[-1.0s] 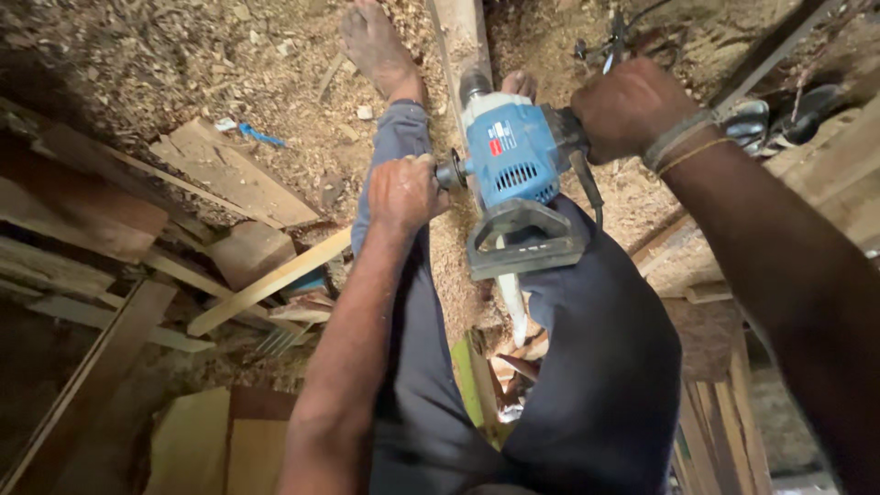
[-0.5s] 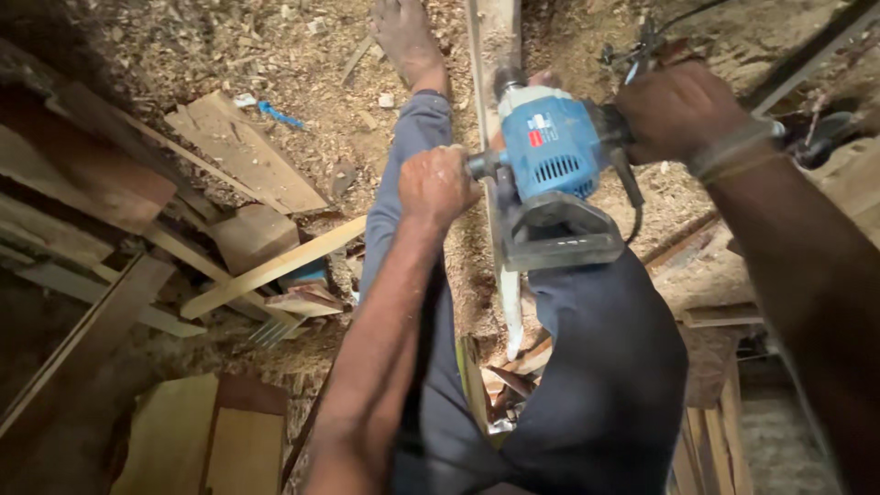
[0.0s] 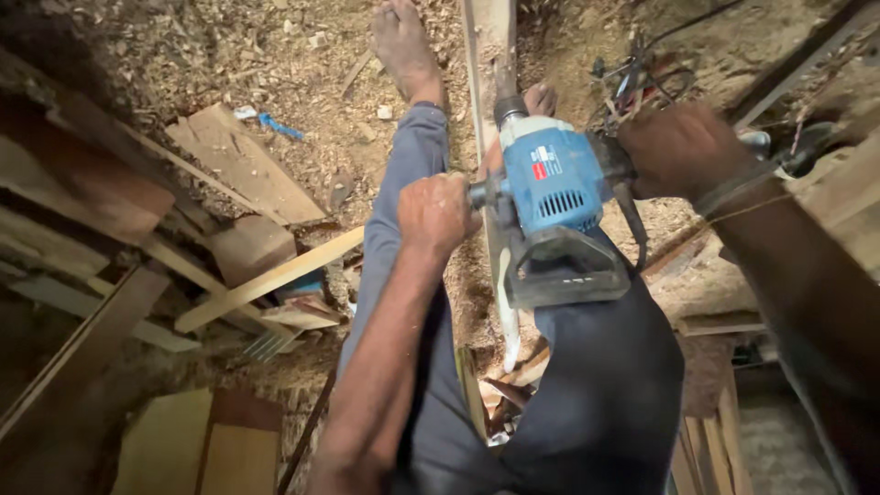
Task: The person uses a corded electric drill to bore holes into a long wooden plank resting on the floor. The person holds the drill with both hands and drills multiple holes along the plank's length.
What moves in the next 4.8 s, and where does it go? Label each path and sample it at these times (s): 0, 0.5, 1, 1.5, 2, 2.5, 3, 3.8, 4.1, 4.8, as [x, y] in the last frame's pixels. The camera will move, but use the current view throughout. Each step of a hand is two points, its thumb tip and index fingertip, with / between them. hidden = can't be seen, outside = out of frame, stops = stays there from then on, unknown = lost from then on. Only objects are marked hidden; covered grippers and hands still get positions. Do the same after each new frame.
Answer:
blue corded electric drill: [554, 186] [558, 168] [548, 177] [553, 183] [551, 162] [553, 171] [556, 172] [560, 171] [559, 171] [555, 177]
left hand: [472, 201]/[461, 191] [467, 195]/[460, 184] [482, 190]/[473, 173] [483, 200]/[467, 187] [476, 193]/[466, 182] [476, 191]/[463, 182] [478, 193]/[464, 183] [475, 196]/[462, 183] [473, 195]/[464, 184] [480, 186]/[471, 176]

